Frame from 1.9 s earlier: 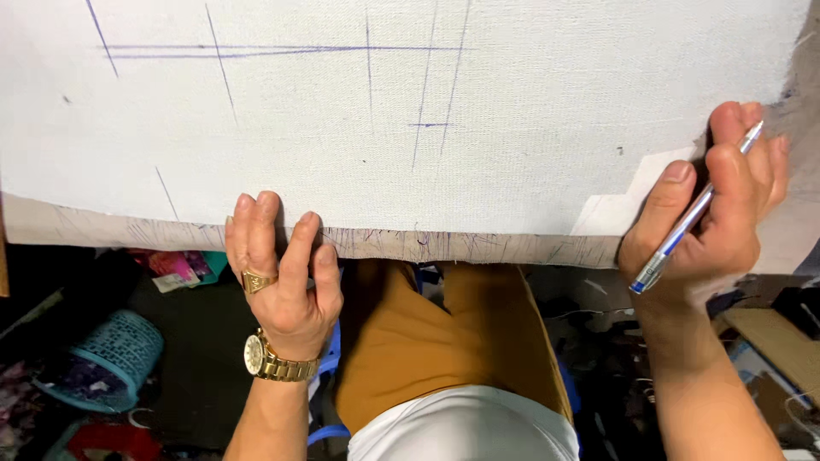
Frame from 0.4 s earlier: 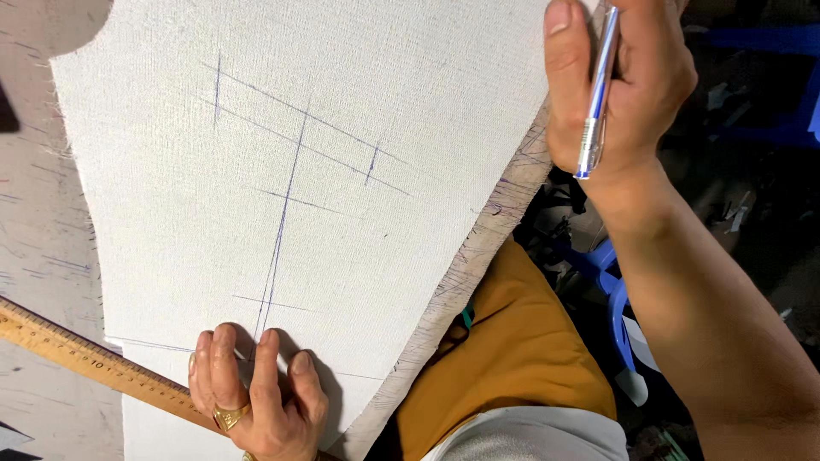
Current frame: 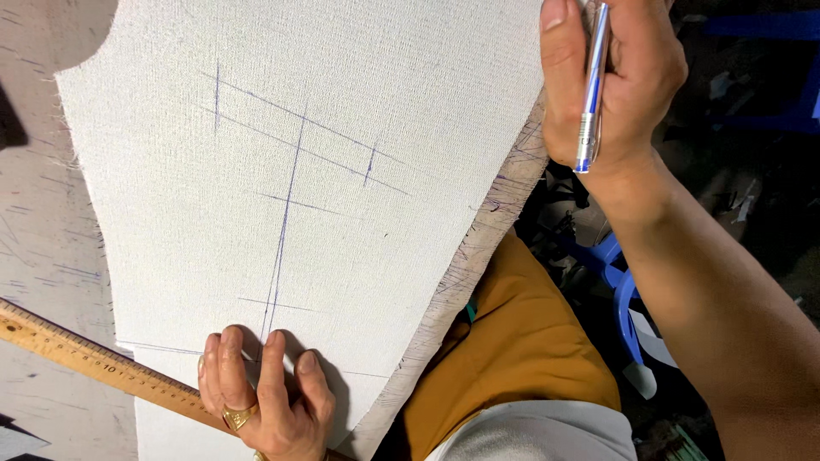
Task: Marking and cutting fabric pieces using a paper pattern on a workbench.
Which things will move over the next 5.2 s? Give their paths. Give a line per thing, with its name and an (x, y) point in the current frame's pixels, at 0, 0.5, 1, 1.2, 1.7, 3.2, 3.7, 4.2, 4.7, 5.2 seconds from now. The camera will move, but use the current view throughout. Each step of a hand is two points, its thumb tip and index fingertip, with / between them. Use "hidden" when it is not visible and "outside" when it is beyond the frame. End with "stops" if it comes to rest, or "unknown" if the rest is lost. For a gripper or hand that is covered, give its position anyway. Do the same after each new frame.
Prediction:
blue and clear ballpoint pen: (594, 79) (599, 75) (596, 56) (588, 80) (606, 22) (575, 272) (550, 290) (620, 185) outside outside
left hand: (305, 356)/(277, 335) (301, 356)/(274, 334) (291, 358)/(277, 334) (286, 356)/(274, 341) (282, 358)/(273, 343) (291, 353)/(283, 337) (288, 350)/(282, 334) (287, 355)/(284, 335) (299, 353)/(289, 332) (298, 355)/(293, 334)
right hand: outside/(569, 2) outside/(578, 27) outside/(564, 5) (570, 9)/outside outside (527, 249)/(528, 249) (497, 270)/(504, 273) (561, 160)/(562, 158) outside outside

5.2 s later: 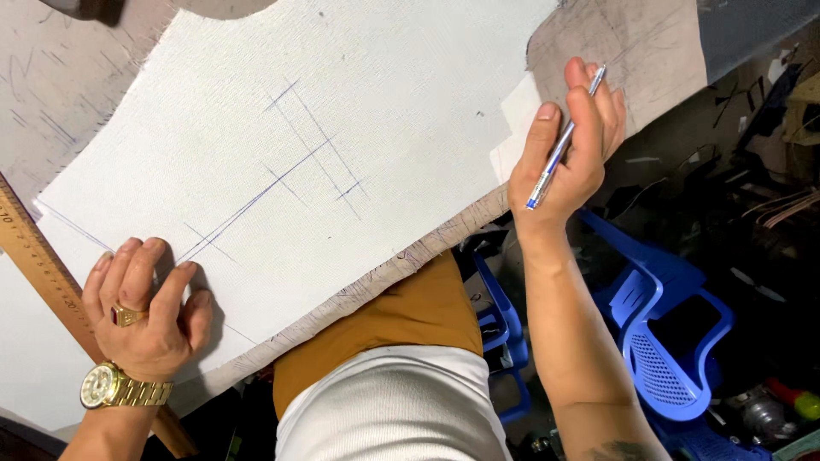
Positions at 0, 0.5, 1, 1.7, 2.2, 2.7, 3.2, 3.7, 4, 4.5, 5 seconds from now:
blue and clear ballpoint pen: (566, 137) (566, 129) (568, 135) (569, 133) (571, 134) (577, 131) (575, 133) (571, 134) (564, 127) (561, 113) (556, 117)
left hand: (186, 287)/(192, 268) (192, 287)/(186, 264) (193, 283)/(185, 264) (197, 286)/(183, 265) (195, 284)/(183, 265) (211, 305)/(191, 268) (211, 297)/(199, 266) (200, 280)/(200, 261) (177, 288)/(188, 268) (232, 265)/(205, 235) (404, 270)/(399, 250)
right hand: (551, 110)/(563, 87) (551, 106)/(562, 84) (567, 109)/(566, 91) (567, 108)/(565, 89) (569, 106)/(564, 89) (571, 107)/(565, 93) (569, 109)/(568, 85) (566, 113)/(573, 79) (558, 109)/(565, 72) (553, 96)/(560, 53) (538, 109)/(549, 72)

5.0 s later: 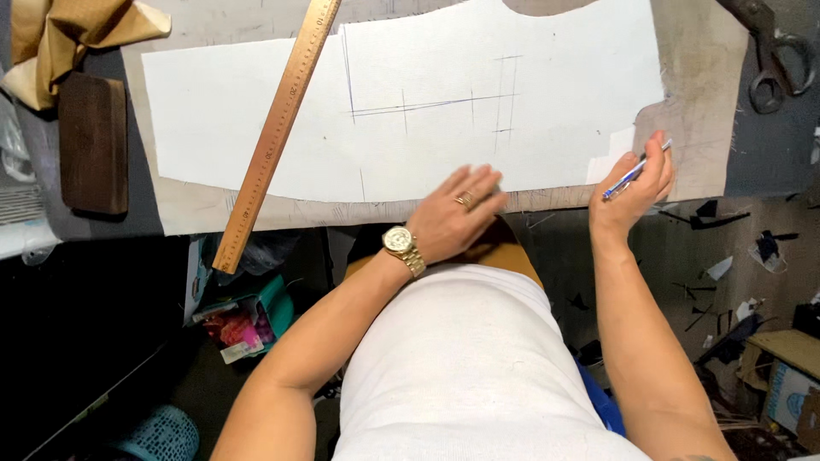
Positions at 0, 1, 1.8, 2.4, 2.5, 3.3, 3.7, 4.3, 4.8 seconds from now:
blue and clear ballpoint pen: (638, 169) (670, 141) (665, 140) (667, 136) (667, 137) (667, 137) (667, 135) (675, 135) (678, 142)
left hand: (494, 218)/(506, 196) (286, 150)/(263, 131) (279, 153)/(252, 139) stops
right hand: (631, 158)/(645, 142) (641, 133)/(674, 118) (646, 134)/(673, 119) stops

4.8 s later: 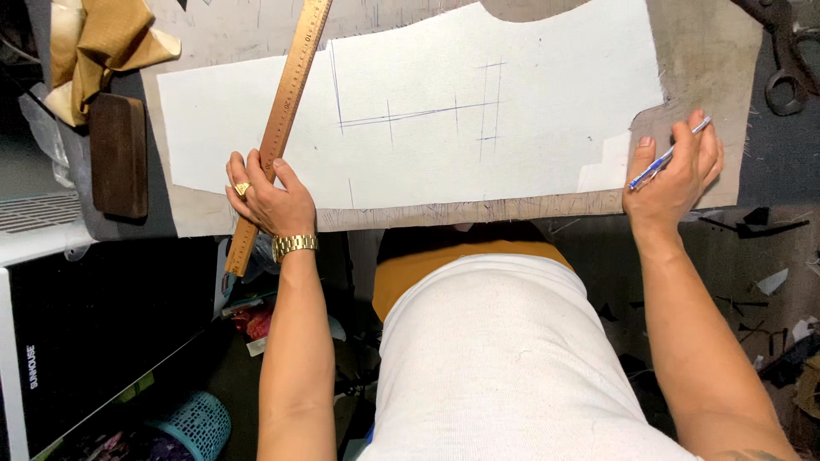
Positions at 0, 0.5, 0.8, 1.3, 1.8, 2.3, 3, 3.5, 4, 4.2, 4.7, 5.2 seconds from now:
blue and clear ballpoint pen: (670, 154) (674, 124) (661, 111) (652, 116) stops
wooden ruler: (283, 113) (299, 113) (253, 42) outside stops
white marked fabric piece: (406, 118) (406, 118) (406, 118) (407, 117) (414, 125) (404, 120) (347, 118) (358, 105) (336, 103) (331, 101) (325, 108) (333, 105)
left hand: (277, 164)/(258, 152) (281, 157)/(270, 151) (249, 54)/(243, 45) (339, 120)/(343, 108) (386, 229)/(403, 223) (352, 151)/(368, 174) (167, 128)/(196, 85) (194, 105)/(235, 83) (207, 86)/(229, 49) (199, 93)/(216, 48) (164, 112)/(226, 83) (124, 114)/(219, 83)
right hand: (646, 141)/(673, 127) (686, 141)/(679, 103) (621, 142)/(625, 137) (600, 146)/(661, 147) (480, 184)/(478, 199) (467, 148)/(461, 172) (418, 116)/(397, 77) (399, 101)/(391, 58) (374, 94)/(329, 63) (375, 81)/(325, 50) (372, 79)/(333, 51) (396, 89)/(366, 63)

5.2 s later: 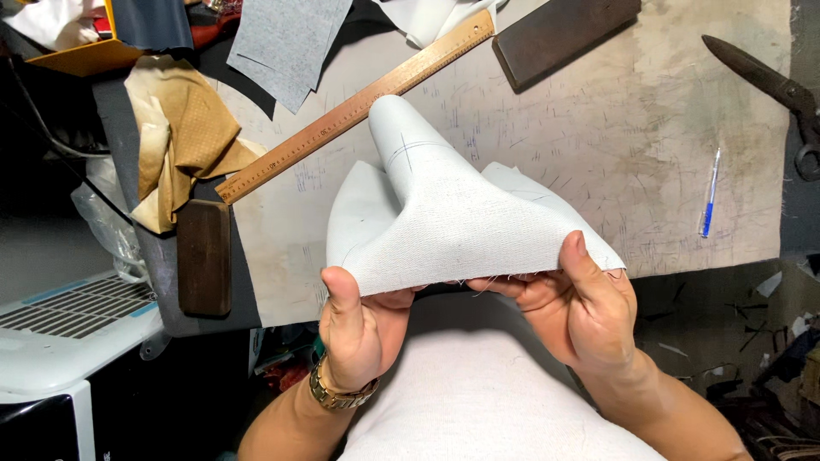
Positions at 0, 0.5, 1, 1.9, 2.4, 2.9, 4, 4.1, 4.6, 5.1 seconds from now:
white marked fabric piece: (455, 215) (456, 214) (463, 210) (455, 283) (409, 293) (406, 296) (395, 289) (394, 290) (395, 298) (397, 296)
left hand: (328, 273)/(407, 235) (337, 268)/(430, 253) (387, 271)/(440, 262) (425, 236)/(461, 167) (418, 238)/(393, 244) (434, 224)/(392, 232) (421, 187)/(373, 196) (422, 186)/(357, 195) (429, 198)/(360, 209) (435, 206)/(363, 210)
right hand: (574, 235)/(523, 202) (578, 231)/(520, 202) (601, 223)/(534, 184) (448, 292)/(463, 312) (490, 254)/(409, 285) (518, 257)/(421, 297) (511, 266)/(414, 304) (513, 267)/(413, 306) (515, 272)/(416, 315) (510, 264)/(412, 306)

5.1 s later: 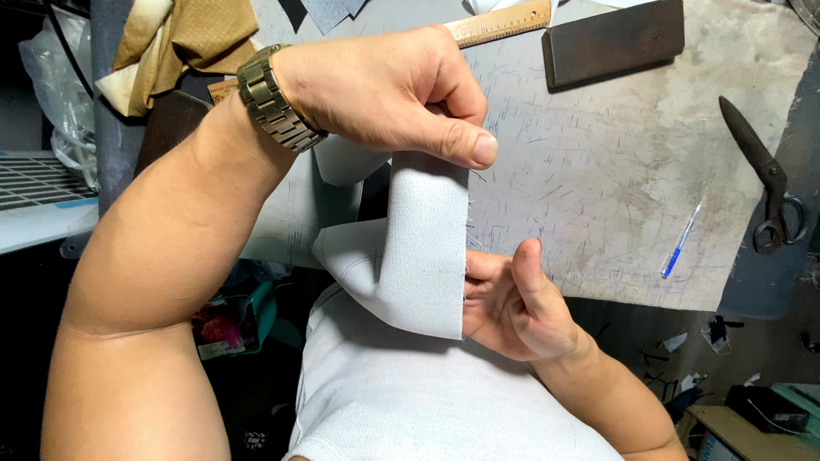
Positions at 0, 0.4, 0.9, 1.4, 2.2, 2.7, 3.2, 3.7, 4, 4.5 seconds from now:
white marked fabric piece: (414, 246) (413, 247) (416, 251) (419, 252) (432, 265) (421, 280) (492, 207) (494, 182) (503, 179) (523, 186)
left hand: (493, 157)/(413, 142) (489, 159)/(410, 139) (487, 163)/(411, 145) (479, 167)/(407, 149) (419, 181)/(382, 172) (498, 246)/(460, 222) (484, 200)/(479, 182) (437, 239)/(468, 239) (399, 235)/(430, 242) (369, 229)/(401, 233)
right hand: (533, 244)/(417, 264) (466, 285)/(418, 273) (455, 312)/(444, 300) (461, 306)/(436, 288) (486, 302)/(452, 245) (473, 310)/(499, 298) (535, 231)/(486, 212) (552, 211)/(510, 173) (598, 193)/(558, 159) (633, 208)/(585, 156)

